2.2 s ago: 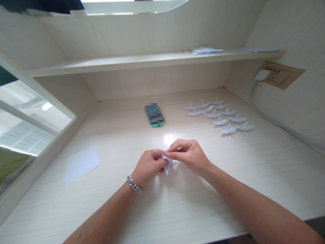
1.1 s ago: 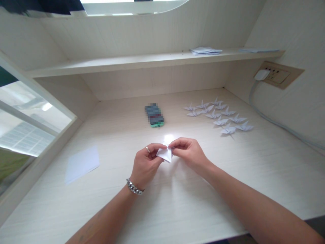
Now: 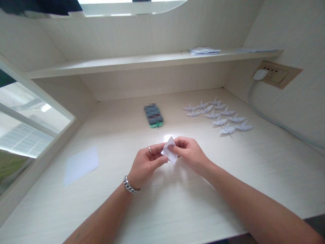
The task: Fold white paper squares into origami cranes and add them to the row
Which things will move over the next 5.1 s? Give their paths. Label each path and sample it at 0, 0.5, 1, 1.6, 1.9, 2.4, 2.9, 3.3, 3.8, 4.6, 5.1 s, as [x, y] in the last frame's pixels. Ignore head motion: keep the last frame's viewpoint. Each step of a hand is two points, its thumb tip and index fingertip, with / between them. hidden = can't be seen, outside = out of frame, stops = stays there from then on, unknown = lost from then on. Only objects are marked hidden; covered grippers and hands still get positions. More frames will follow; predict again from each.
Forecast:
partly folded white origami paper: [170, 150] [170, 154] [170, 151] [170, 151] [170, 151] [170, 151] [170, 152] [169, 153] [170, 153] [167, 153] [170, 166]
left hand: [170, 159]/[171, 146] [168, 156]/[171, 148] [166, 149]/[168, 148] [168, 151]/[168, 148] [167, 151]/[167, 150] [166, 149]/[167, 150] [168, 155]/[167, 150] [168, 151]/[167, 148] [167, 150]/[167, 150] [167, 150]/[167, 151] [172, 160]/[170, 163]
right hand: [167, 146]/[169, 149] [168, 150]/[169, 151] [169, 150]/[168, 151] [169, 149]/[167, 150] [169, 149]/[166, 150] [169, 150]/[166, 151] [169, 150]/[168, 152] [166, 149]/[168, 151] [166, 151]/[167, 152] [167, 149]/[165, 152] [170, 153]/[167, 148]

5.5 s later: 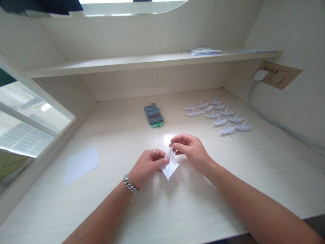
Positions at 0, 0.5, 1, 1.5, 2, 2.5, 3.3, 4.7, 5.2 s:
partly folded white origami paper: [170, 165] [171, 165] [170, 166] [171, 166] [171, 167] [170, 168] [167, 153] [168, 155] [165, 151]
left hand: [173, 161]/[170, 163] [172, 159]/[170, 162] [172, 160]/[170, 163] [173, 161]/[171, 164] [173, 162]/[171, 166] [172, 161]/[170, 165] [168, 152]/[165, 146] [165, 152]/[165, 151] [167, 151]/[162, 144]
right hand: [172, 145]/[171, 142] [168, 153]/[168, 146] [167, 157]/[166, 146] [170, 147]/[168, 144] [169, 153]/[168, 146] [168, 149]/[167, 143] [166, 152]/[168, 151] [171, 151]/[169, 149] [167, 151]/[169, 149]

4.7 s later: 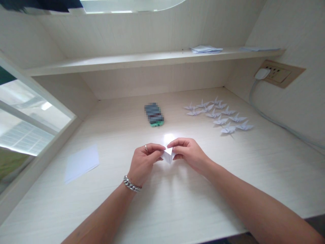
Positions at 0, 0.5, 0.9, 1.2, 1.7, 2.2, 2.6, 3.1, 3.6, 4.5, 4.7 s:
partly folded white origami paper: [168, 155] [165, 150] [166, 149] [168, 152] [172, 145] [171, 150] [170, 146] [167, 148] stops
left hand: [165, 151]/[165, 150] [167, 150]/[162, 143] [166, 149]/[165, 151] [168, 151]/[167, 154] [166, 149]/[164, 149] [166, 152]/[166, 156] [161, 146]/[161, 149] [166, 150]/[165, 150] [165, 148]/[164, 145] [164, 146]/[163, 147] [163, 145]/[162, 146]
right hand: [171, 150]/[169, 148] [167, 150]/[169, 148] [167, 153]/[166, 148] [168, 149]/[168, 151] [172, 141]/[174, 144] [167, 151]/[169, 153] [172, 141]/[168, 145] [168, 149]/[163, 148] [170, 150]/[164, 144] [167, 150]/[163, 145] [166, 150]/[162, 148]

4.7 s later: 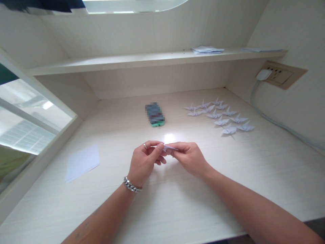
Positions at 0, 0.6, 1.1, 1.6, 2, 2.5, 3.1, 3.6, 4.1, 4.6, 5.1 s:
partly folded white origami paper: [169, 148] [167, 147] [167, 147] [163, 146] [166, 151] [167, 155] [168, 155] [168, 155] [167, 153] [166, 153] [167, 148]
left hand: [164, 146]/[163, 146] [167, 148]/[164, 145] [167, 149]/[164, 144] [166, 148]/[163, 142] [167, 152]/[167, 144] [168, 154]/[170, 146] [168, 154]/[170, 148] [168, 151]/[167, 150] [168, 150]/[167, 149] [166, 152]/[166, 149] [166, 152]/[165, 150]
right hand: [167, 151]/[162, 149] [169, 151]/[161, 148] [170, 152]/[162, 149] [166, 153]/[158, 149] [166, 150]/[162, 156] [166, 151]/[164, 157] [168, 149]/[165, 153] [170, 151]/[167, 152] [170, 151]/[167, 151] [170, 151]/[167, 150] [172, 147]/[169, 147]

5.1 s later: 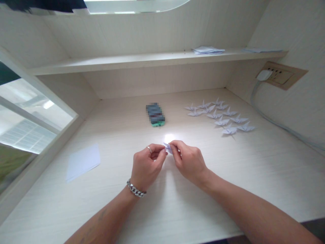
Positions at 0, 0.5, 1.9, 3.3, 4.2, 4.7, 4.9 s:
partly folded white origami paper: [168, 148] [169, 145] [162, 156] [165, 152] stops
left hand: [166, 151]/[166, 150] [167, 151]/[169, 147] [170, 153]/[166, 150] [169, 155]/[169, 149] [165, 153]/[162, 141] [165, 154]/[167, 144] [164, 152]/[166, 144]
right hand: [172, 147]/[170, 147] [176, 145]/[172, 143] [169, 153]/[167, 149] [170, 150]/[169, 149] [170, 153]/[168, 146] [173, 151]/[167, 147] [169, 154]/[164, 147]

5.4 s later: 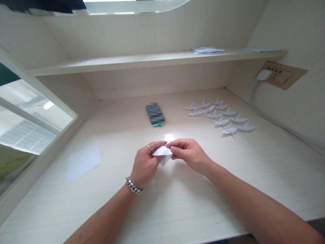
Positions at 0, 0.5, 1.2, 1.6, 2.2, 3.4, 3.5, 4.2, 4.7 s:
partly folded white origami paper: [164, 155] [164, 156] [165, 153] [167, 152] [165, 151] [161, 149] stops
left hand: [166, 153]/[168, 144] [169, 152]/[173, 146] [173, 156]/[170, 142] [176, 159]/[170, 141] [175, 156]/[170, 142] [166, 148]/[162, 139] [166, 149]/[162, 140] [165, 150]/[161, 141] [164, 146]/[159, 140]
right hand: [170, 150]/[166, 147] [168, 155]/[166, 150] [169, 148]/[168, 149] [171, 146]/[169, 148] [170, 147]/[169, 148] [163, 150]/[165, 157] [163, 151]/[165, 159] [162, 153]/[164, 162] [161, 163]/[163, 163]

